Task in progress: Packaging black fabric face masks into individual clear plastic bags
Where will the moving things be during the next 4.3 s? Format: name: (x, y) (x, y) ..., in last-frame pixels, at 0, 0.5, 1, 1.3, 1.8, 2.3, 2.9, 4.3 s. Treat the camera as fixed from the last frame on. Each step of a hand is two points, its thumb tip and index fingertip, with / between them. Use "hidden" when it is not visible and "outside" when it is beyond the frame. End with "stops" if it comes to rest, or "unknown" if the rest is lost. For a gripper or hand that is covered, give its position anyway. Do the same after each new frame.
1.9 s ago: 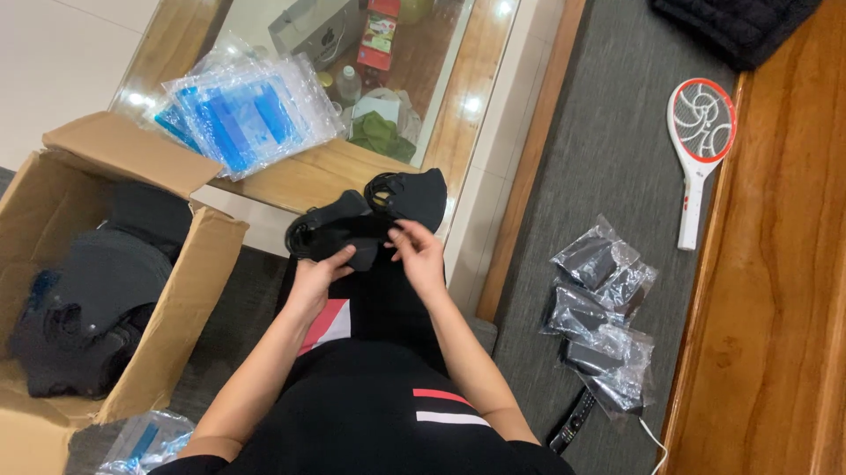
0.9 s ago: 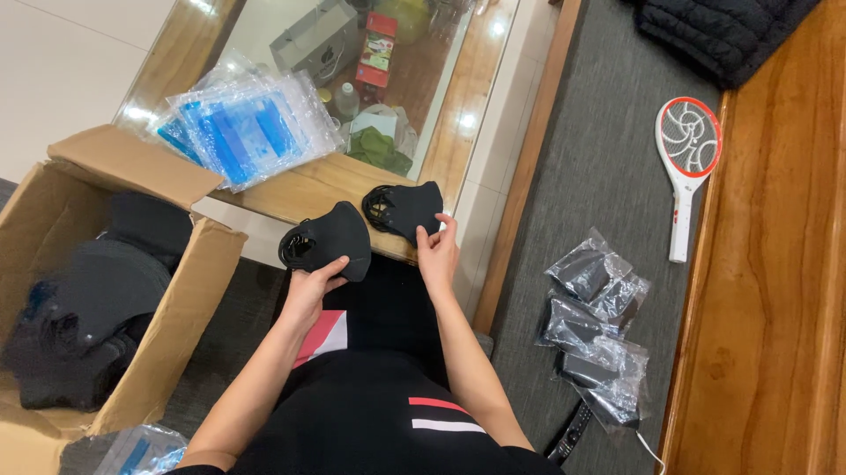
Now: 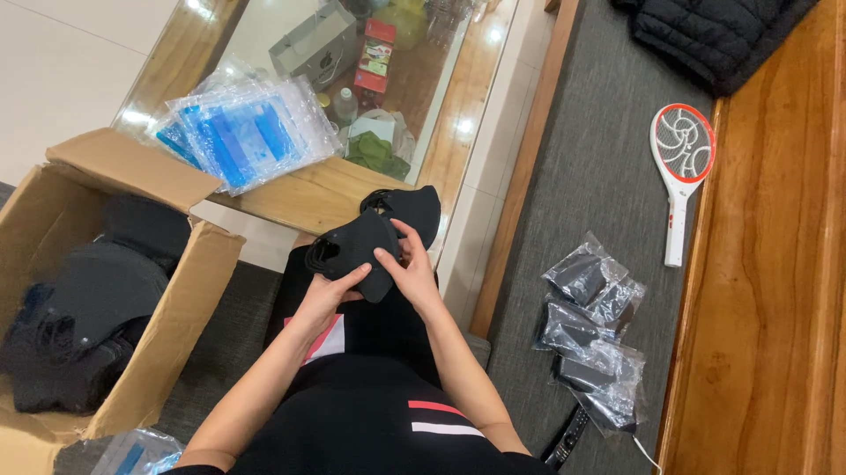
stack of black face masks: (360, 253) (365, 259) (361, 266) (353, 261) (338, 246) (335, 249) (321, 242) (355, 249)
black fabric face mask: hidden hidden hidden (353, 256) (338, 241) (342, 239) (408, 209) (408, 211)
left hand: (375, 262)/(360, 248) (377, 279)/(363, 261) (377, 284)/(366, 265) (370, 277)/(356, 258) (362, 261)/(342, 248) (365, 264)/(344, 248) (341, 254)/(328, 248) (366, 258)/(352, 246)
right hand: (377, 251)/(392, 221) (388, 248)/(398, 219) (387, 245)/(387, 237) (380, 249)/(382, 239) (368, 263)/(368, 255) (384, 253)/(381, 246) (426, 234)/(425, 233) (398, 231)/(403, 216)

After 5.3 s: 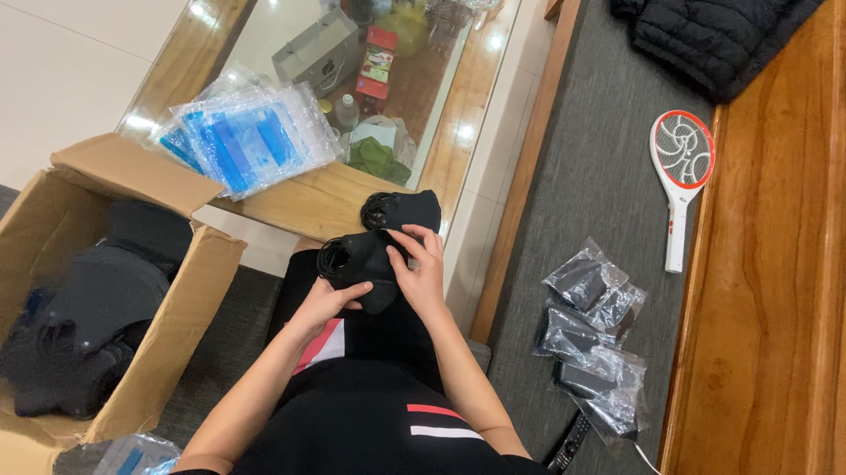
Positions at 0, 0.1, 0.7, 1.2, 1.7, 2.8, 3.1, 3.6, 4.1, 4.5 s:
stack of black face masks: (361, 268) (361, 269) (340, 257) (341, 249) (328, 248) (340, 251) (351, 255) (362, 260) (364, 271) (355, 272)
black fabric face mask: hidden hidden (347, 251) (346, 253) (409, 215) stops
left hand: (374, 285)/(365, 268) (374, 285)/(364, 269) (365, 269)/(351, 254) (367, 268)/(355, 253) (342, 263)/(327, 254) (355, 264)/(336, 249) (363, 265)/(349, 248) (373, 273)/(361, 258) (378, 286)/(370, 270) (375, 283)/(364, 268)
right hand: (390, 248)/(389, 231) (389, 248)/(389, 238) (379, 258)/(380, 248) (374, 264)/(364, 257) (418, 240)/(421, 233) (422, 241)/(441, 227) (417, 238)/(426, 229) (386, 255)/(396, 225) (385, 251)/(390, 234) (381, 252)/(385, 246)

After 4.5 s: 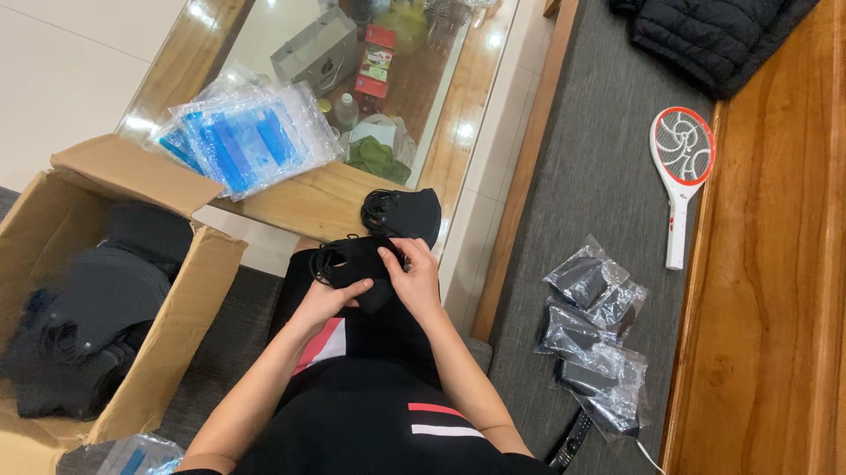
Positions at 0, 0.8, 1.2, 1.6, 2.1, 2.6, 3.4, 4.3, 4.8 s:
stack of black face masks: (356, 270) (338, 252) (331, 253) (316, 245) (322, 246) (329, 246) (359, 258) (352, 266) (339, 246)
black fabric face mask: (360, 263) (339, 248) (341, 246) (407, 214) stops
black fabric face mask: hidden hidden hidden hidden hidden hidden hidden (354, 258) (332, 251)
left hand: (376, 281)/(364, 267) (361, 263)/(346, 250) (352, 262)/(336, 252) (336, 252)/(312, 254) (340, 256)/(323, 252) (349, 255)/(325, 252) (370, 277)/(356, 263) (370, 276)/(357, 269) (359, 265)/(345, 258)
right hand: (381, 250)/(385, 244) (370, 265)/(369, 251) (380, 256)/(372, 248) (419, 238)/(426, 231) (421, 237)/(440, 231) (398, 240)/(410, 213) (376, 252)/(386, 218) (377, 252)/(381, 245) (365, 263)/(361, 257)

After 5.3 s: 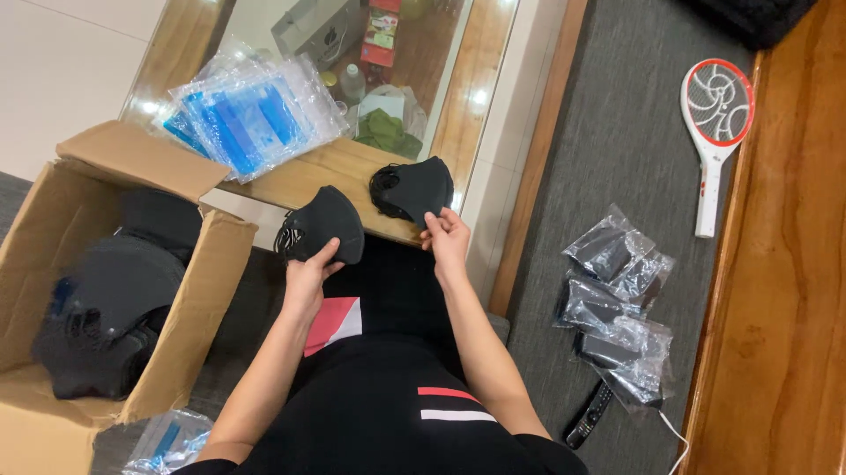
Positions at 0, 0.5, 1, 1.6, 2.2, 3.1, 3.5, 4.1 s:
stack of black face masks: (324, 227) (331, 230) (336, 230) (348, 232) (373, 245) (364, 246) (348, 230) (327, 226)
black fabric face mask: hidden hidden hidden hidden hidden (360, 244) (341, 230) (385, 199)
left hand: (340, 241)/(323, 235) (348, 239)/(330, 245) (354, 239)/(336, 240) (366, 240)/(347, 240) (388, 261)/(374, 247) (378, 258)/(365, 245) (369, 239)/(347, 233) (346, 238)/(327, 229)
right hand: (429, 216)/(429, 212) (432, 216)/(445, 208) (427, 217)/(442, 203) (428, 214)/(443, 200) (393, 234)/(402, 204) (391, 233)/(392, 227) (380, 244)/(380, 237) (406, 223)/(411, 216)

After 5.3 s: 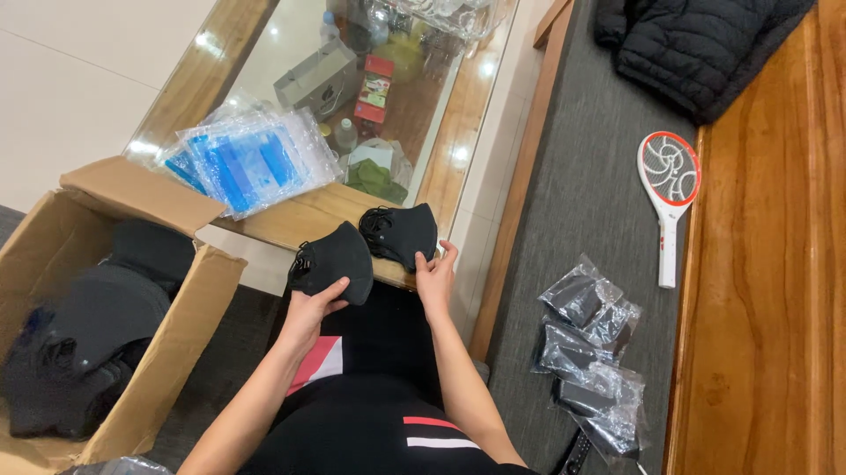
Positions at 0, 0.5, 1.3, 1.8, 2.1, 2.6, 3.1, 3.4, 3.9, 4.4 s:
stack of black face masks: (334, 264) (361, 276) (360, 289) (359, 288) (346, 272) (323, 266) (322, 265) (323, 266) (338, 268) (359, 280)
black fabric face mask: hidden hidden hidden (360, 279) (348, 265) (381, 236) (403, 234) stops
left hand: (351, 277)/(322, 263) (374, 287)/(353, 273) (371, 303)/(363, 291) (372, 300)/(364, 289) (363, 283)/(348, 272) (337, 273)/(316, 265) (335, 274)/(317, 266) (337, 275)/(319, 265) (350, 274)/(332, 260) (371, 295)/(358, 279)
right hand: (420, 256)/(440, 246) (375, 270)/(388, 239) (388, 262)/(389, 255) (385, 263)/(388, 254) (374, 274)/(376, 266) (399, 258)/(401, 256) (420, 251)/(429, 243) (420, 253)/(436, 242) (419, 253)/(441, 242) (375, 272)/(386, 239)

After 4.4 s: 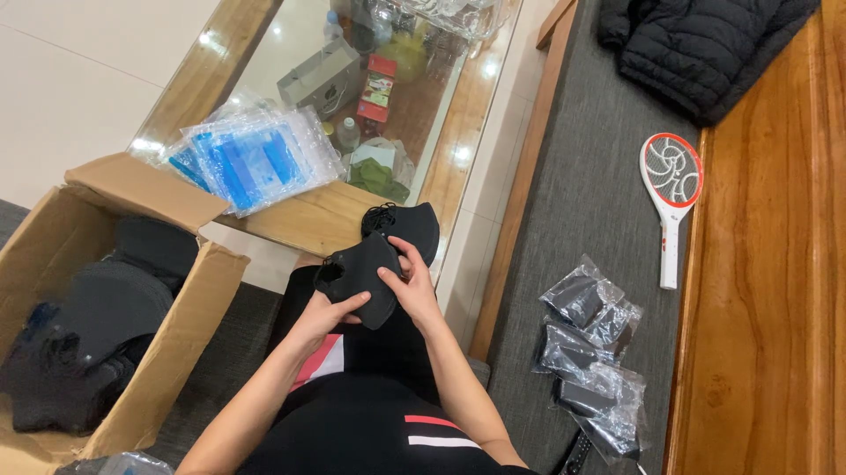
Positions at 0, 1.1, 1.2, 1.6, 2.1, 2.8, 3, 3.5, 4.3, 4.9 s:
stack of black face masks: (361, 278) (347, 277) (343, 270) (339, 265) (332, 274) (332, 268) (332, 269) (344, 267) (366, 285) (362, 292)
black fabric face mask: hidden (351, 270) (344, 265) (337, 260) (365, 249) (406, 233) stops
left hand: (373, 293)/(360, 277) (365, 288)/(354, 277) (359, 283)/(345, 269) (358, 281)/(342, 266) (349, 283)/(333, 266) (344, 284)/(326, 268) (346, 281)/(326, 265) (355, 279)/(340, 264) (373, 301)/(368, 288) (372, 304)/(368, 294)
right hand: (377, 270)/(388, 238) (376, 272)/(376, 262) (369, 277)/(369, 268) (368, 278)/(367, 271) (393, 263)/(397, 256) (418, 256)/(433, 249) (418, 257)/(438, 248) (420, 254)/(442, 248) (390, 266)/(394, 244) (386, 264)/(393, 264)

